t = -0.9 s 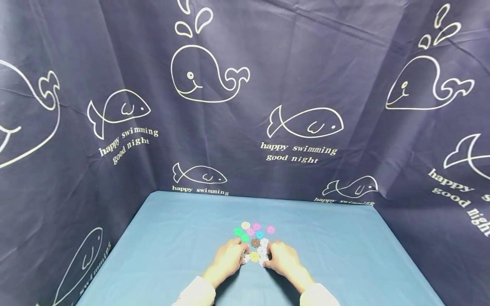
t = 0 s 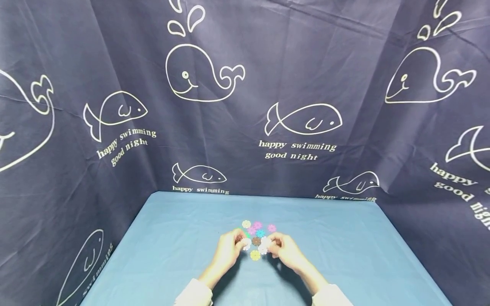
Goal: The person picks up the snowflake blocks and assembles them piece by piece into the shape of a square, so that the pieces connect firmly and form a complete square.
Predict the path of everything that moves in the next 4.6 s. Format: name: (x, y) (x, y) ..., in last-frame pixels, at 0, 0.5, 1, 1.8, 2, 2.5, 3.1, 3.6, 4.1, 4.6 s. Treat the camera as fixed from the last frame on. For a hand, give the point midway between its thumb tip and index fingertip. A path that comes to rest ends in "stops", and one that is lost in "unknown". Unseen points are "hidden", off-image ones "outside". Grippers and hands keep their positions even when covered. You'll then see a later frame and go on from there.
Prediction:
white snowflake block: (247, 244) (253, 243) (254, 243) (256, 250) (252, 253) (243, 260) stops
white snowflake block: (266, 243) (262, 244) (261, 244) (263, 249) (258, 256) (250, 253) (251, 254) (253, 255) stops
yellow snowflake block: (256, 255) (256, 255) (256, 255) (256, 255) (256, 255) (256, 255) (261, 264) (262, 251) stops
left hand: (251, 244) (257, 243) (258, 244) (261, 249) (261, 256) (252, 255) (254, 256) (257, 256) stops
right hand: (271, 248) (267, 247) (266, 247) (268, 250) (264, 255) (262, 257) (263, 270) (268, 250) (266, 251) (265, 255)

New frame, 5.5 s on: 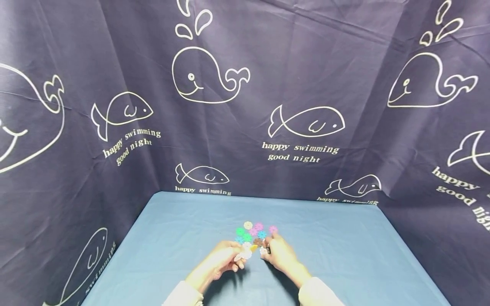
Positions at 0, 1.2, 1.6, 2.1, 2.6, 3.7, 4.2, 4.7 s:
white snowflake block: (238, 258) (239, 255) (239, 254) (240, 256) (240, 259) (241, 277) (241, 275) (243, 273)
white snowflake block: (247, 253) (249, 251) (248, 249) (249, 252) (249, 255) (244, 267) (244, 264) (246, 263)
yellow snowflake block: (253, 248) (256, 245) (256, 244) (256, 247) (255, 250) (247, 258) (248, 256) (249, 254)
white snowflake block: (263, 252) (263, 240) (263, 241) (262, 243) (261, 246) (250, 250) (251, 248) (252, 247)
green snowflake block: hidden hidden hidden hidden hidden (277, 247) (267, 249) (262, 247)
right hand: (268, 254) (267, 238) (266, 239) (264, 241) (263, 244) (279, 251) (275, 249) (269, 250)

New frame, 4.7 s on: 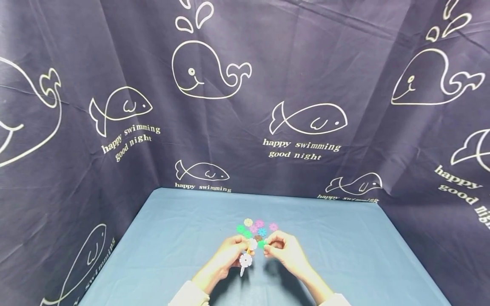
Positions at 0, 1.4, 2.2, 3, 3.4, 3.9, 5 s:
green snowflake block: (262, 245) (257, 250) (251, 243) (257, 245) (255, 245) (255, 245) (257, 250)
white snowflake block: hidden hidden (268, 247) (276, 267) (267, 248) (265, 249) (266, 253)
left hand: (256, 248) (255, 252) (246, 246) (253, 246) (251, 246) (250, 247) (253, 253)
right hand: (269, 247) (264, 254) (272, 250) (281, 268) (271, 249) stops

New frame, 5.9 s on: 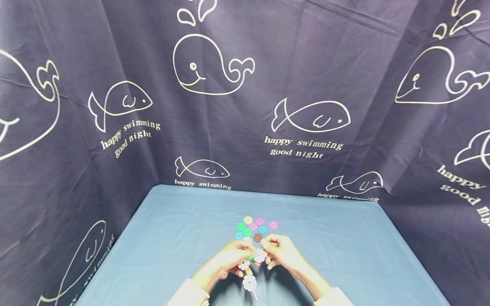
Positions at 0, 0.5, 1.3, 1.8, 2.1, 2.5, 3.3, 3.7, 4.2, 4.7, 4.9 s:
white snowflake block: (254, 295) (244, 291) (242, 291) (243, 291) (240, 293) (237, 296) (269, 302) (265, 293) (267, 293) (269, 298) (269, 299)
white snowflake block: (250, 283) (239, 280) (238, 279) (240, 279) (237, 281) (235, 283) (259, 294) (255, 287) (257, 288) stops
yellow snowflake block: (248, 273) (238, 270) (237, 269) (239, 269) (238, 271) (236, 272) (250, 288) (246, 282) (248, 282) stops
white snowflake block: (244, 264) (234, 262) (234, 262) (236, 261) (236, 264) (235, 266) (242, 282) (238, 277) (240, 277) stops
green snowflake block: (252, 259) (242, 256) (242, 256) (244, 255) (243, 259) (242, 261) (247, 272) (243, 267) (244, 268) stops
white snowflake block: (260, 256) (249, 254) (249, 253) (252, 254) (251, 256) (250, 260) (252, 265) (247, 259) (249, 259) (251, 261) (253, 262)
brown snowflake block: (257, 237) (258, 241) (262, 245) (262, 250) (260, 253) (258, 257) (254, 255) (251, 250) (252, 250) (255, 252) (257, 253)
white snowflake block: (247, 241) (247, 241) (247, 241) (247, 241) (247, 241) (247, 241) (247, 241) (247, 241) (257, 246) (268, 251) (268, 242)
left hand: (262, 256) (251, 254) (251, 254) (254, 254) (254, 256) (254, 260) (257, 264) (251, 259) (253, 259) (256, 262) (257, 263)
right hand: (265, 248) (263, 248) (266, 247) (266, 249) (265, 254) (264, 258) (259, 253) (261, 238) (260, 259) (271, 252) (271, 241)

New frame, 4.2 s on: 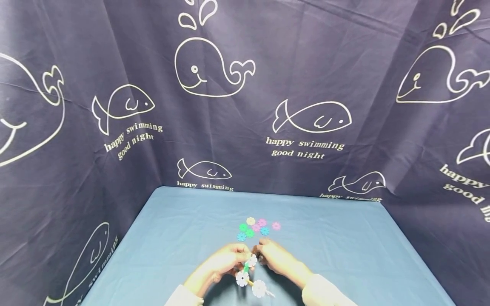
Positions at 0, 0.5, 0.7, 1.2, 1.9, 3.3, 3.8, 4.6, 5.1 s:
white snowflake block: (270, 294) (272, 298) (272, 300) (269, 300) (257, 303) (263, 296) (261, 294) (262, 294) (269, 291)
white snowflake block: (260, 289) (262, 292) (261, 292) (258, 292) (248, 291) (251, 292) (251, 290) (251, 290) (256, 287)
yellow snowflake block: (251, 283) (253, 286) (253, 286) (251, 284) (242, 281) (242, 286) (241, 284) (242, 284) (247, 283)
white snowflake block: (243, 278) (245, 280) (245, 280) (243, 278) (238, 273) (234, 281) (232, 280) (233, 280) (237, 280)
green snowflake block: (247, 269) (249, 271) (250, 271) (249, 269) (245, 267) (238, 272) (236, 270) (237, 269) (241, 269)
white snowflake block: (252, 260) (254, 262) (255, 263) (255, 262) (253, 262) (242, 264) (242, 261) stops
white snowflake block: (259, 247) (270, 252) (271, 243) (266, 247) (266, 251) (250, 248) (250, 246) (251, 244) (253, 243)
blue snowflake block: (265, 230) (265, 230) (265, 230) (265, 230) (265, 230) (265, 232) (263, 236) (261, 244) (260, 246)
left hand: (256, 260) (259, 263) (260, 263) (259, 262) (258, 262) (254, 252) (253, 250) (254, 248) (255, 247)
right hand: (263, 260) (273, 253) (273, 241) (270, 245) (268, 249) (268, 238) (273, 246) (267, 244) (267, 248)

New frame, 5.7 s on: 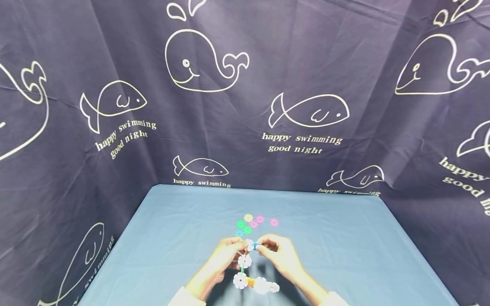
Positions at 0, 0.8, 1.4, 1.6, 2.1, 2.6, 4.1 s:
white snowflake block: (273, 287) (249, 273) (258, 284) (258, 281) (261, 282) (261, 287) (286, 281)
white snowflake block: (261, 286) (237, 271) (247, 280) (246, 279) (249, 278) (250, 284) (278, 289)
yellow snowflake block: (251, 282) (227, 269) (237, 277) (236, 276) (239, 275) (241, 280) (272, 298)
white snowflake block: (240, 281) (218, 268) (227, 274) (226, 273) (230, 273) (231, 276) (264, 300)
green snowflake block: (243, 270) (222, 259) (231, 265) (230, 264) (233, 263) (234, 267) (258, 294)
white snowflake block: (244, 261) (225, 249) (234, 256) (233, 255) (236, 253) (237, 257) (252, 284)
brown snowflake block: (238, 246) (228, 242) (238, 249) (236, 247) (238, 246) (240, 249) (246, 275)
white snowflake block: (250, 246) (231, 236) (241, 243) (239, 241) (242, 240) (243, 242) (241, 268)
blue snowflake block: (256, 246) (239, 237) (249, 244) (248, 242) (250, 242) (251, 244) (249, 261)
light blue snowflake block: (240, 233) (248, 247) (254, 258) (255, 254) (259, 247) (257, 250) (255, 257)
left hand: (251, 250) (234, 239) (244, 246) (242, 244) (244, 244) (245, 246) (257, 256)
right hand: (260, 247) (247, 254) (256, 263) (258, 254) (262, 244) (261, 245) (257, 248)

